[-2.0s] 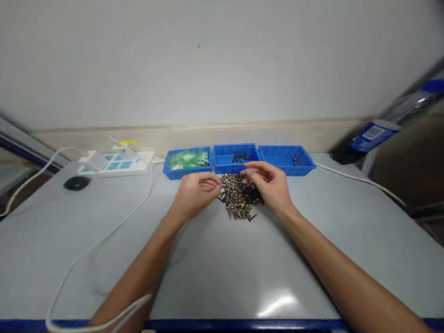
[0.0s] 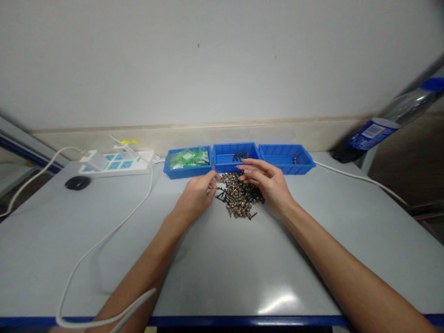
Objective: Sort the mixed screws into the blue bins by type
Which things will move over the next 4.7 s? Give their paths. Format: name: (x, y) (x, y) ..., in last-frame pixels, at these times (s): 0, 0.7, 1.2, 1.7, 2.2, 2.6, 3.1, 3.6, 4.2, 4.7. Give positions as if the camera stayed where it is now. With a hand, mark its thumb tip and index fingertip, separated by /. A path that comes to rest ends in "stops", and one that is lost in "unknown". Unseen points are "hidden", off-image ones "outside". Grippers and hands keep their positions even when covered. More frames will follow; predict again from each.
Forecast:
small black screw: hidden hidden hidden hidden hidden hidden hidden (221, 193) (225, 183) hidden
left hand: (213, 189)/(221, 183) (229, 186)/(221, 168) (217, 193)/(222, 192) (218, 190)/(223, 188) (220, 184)/(225, 180) (226, 186)/(220, 171) (218, 196)/(223, 194) (218, 193)/(221, 194) (227, 184)/(215, 181) (224, 190)/(221, 183)
right hand: (244, 170)/(242, 161) (231, 190)/(229, 185) (239, 169)/(242, 151) (244, 169)/(243, 158) (243, 170)/(241, 164) (230, 191)/(224, 184) (239, 169)/(242, 152) (243, 170)/(244, 158) (232, 184)/(231, 179) (238, 173)/(237, 166)

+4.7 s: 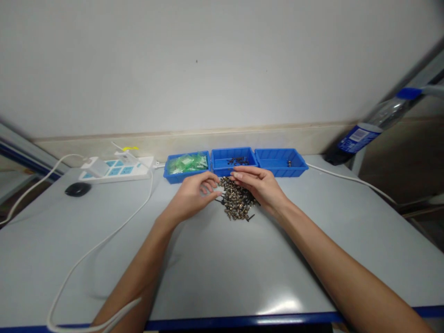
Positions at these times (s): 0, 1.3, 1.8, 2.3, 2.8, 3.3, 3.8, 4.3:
small black screw: hidden hidden hidden hidden (221, 198) (222, 194) (221, 191) (226, 186)
left hand: (223, 193)/(220, 186) (228, 192)/(222, 185) (220, 201)/(221, 201) (222, 204)/(226, 202) (213, 203)/(223, 201) (217, 196)/(225, 196) (217, 192)/(223, 190) (227, 186)/(218, 177)
right hand: (235, 176)/(234, 169) (230, 191)/(228, 187) (241, 172)/(242, 157) (240, 173)/(238, 169) (241, 173)/(238, 170) (240, 174)/(238, 170) (240, 173)/(238, 171) (231, 188)/(229, 184)

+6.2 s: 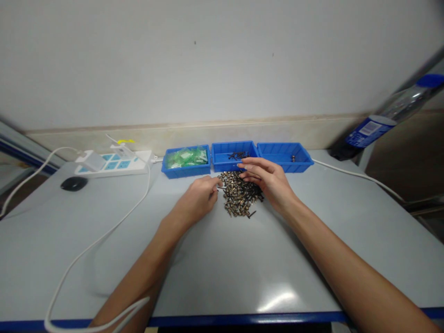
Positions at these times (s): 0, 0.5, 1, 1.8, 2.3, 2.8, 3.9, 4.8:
small black screw: hidden hidden hidden hidden (222, 188) (232, 177) hidden hidden
left hand: (213, 190)/(223, 189) (227, 182)/(227, 178) (223, 188)/(226, 181) (222, 193)/(226, 195) (219, 188)/(223, 189) (226, 188)/(228, 181) (219, 186)/(219, 183) (218, 184)/(226, 182)
right hand: (244, 166)/(241, 161) (234, 179)/(233, 175) (236, 176)/(235, 171) (243, 167)/(243, 159) (242, 167)/(240, 163) (232, 177)/(231, 174) (240, 173)/(239, 172) (275, 151)/(280, 142)

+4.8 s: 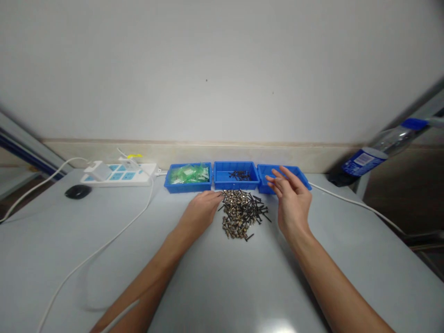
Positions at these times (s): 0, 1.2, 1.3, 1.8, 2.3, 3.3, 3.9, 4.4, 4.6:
small silver screw: hidden (218, 205) (218, 205) (216, 205) (230, 200) hidden hidden hidden hidden
small silver screw: hidden hidden hidden hidden hidden hidden (229, 198) (231, 196) (244, 188)
left hand: (218, 202)/(226, 201) (215, 204)/(220, 204) (215, 204)/(220, 205) (212, 207)/(215, 207) (230, 202)/(218, 197) (217, 202)/(223, 199) (229, 200)/(223, 196) (229, 196)/(225, 197) (219, 202)/(229, 196)
right hand: (274, 175)/(279, 167) (244, 190)/(242, 185) (243, 190)/(241, 186) (244, 190)/(241, 186) (232, 205)/(231, 199) (253, 184)/(252, 176) (232, 202)/(230, 195) (236, 198)/(234, 195) (251, 183)/(246, 183)

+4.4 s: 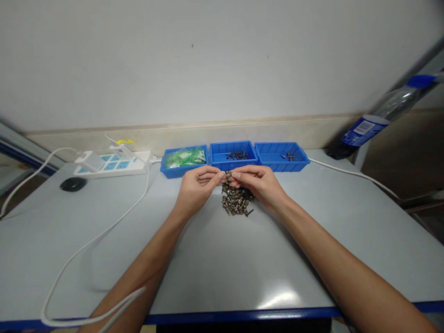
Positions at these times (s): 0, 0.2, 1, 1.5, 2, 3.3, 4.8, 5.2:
small silver screw: (228, 174) (241, 165) hidden hidden hidden hidden hidden hidden
small silver screw: hidden hidden hidden hidden hidden hidden (227, 179) (248, 158)
left hand: (226, 174)/(223, 176) (217, 183)/(227, 177) (217, 184)/(222, 182) (222, 178)/(215, 169) (217, 191)/(218, 189) (222, 192)/(232, 191) (231, 178)/(223, 178) (222, 191)/(227, 189)
right hand: (233, 174)/(231, 173) (248, 159)/(243, 160) (256, 158)/(255, 148) (229, 182)/(225, 175) (243, 163)/(243, 150) (239, 166)/(239, 150) (229, 182)/(228, 177) (249, 158)/(251, 156)

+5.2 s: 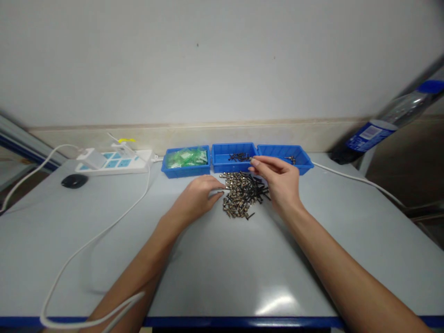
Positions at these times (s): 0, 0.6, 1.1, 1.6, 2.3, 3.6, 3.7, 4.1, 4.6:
left hand: (223, 193)/(228, 191) (220, 189)/(225, 191) (227, 180)/(223, 177) (233, 181)/(226, 177) (212, 187)/(219, 189) (231, 177)/(227, 182) (231, 177)/(228, 183) (227, 176)/(228, 184) (227, 191)/(227, 193)
right hand: (252, 161)/(254, 158) (255, 161)/(259, 154) (235, 178)/(234, 172) (232, 183)/(232, 178) (270, 155)/(277, 147) (230, 185)/(230, 179) (231, 184)/(231, 180) (234, 179)/(235, 175) (268, 155)/(275, 149)

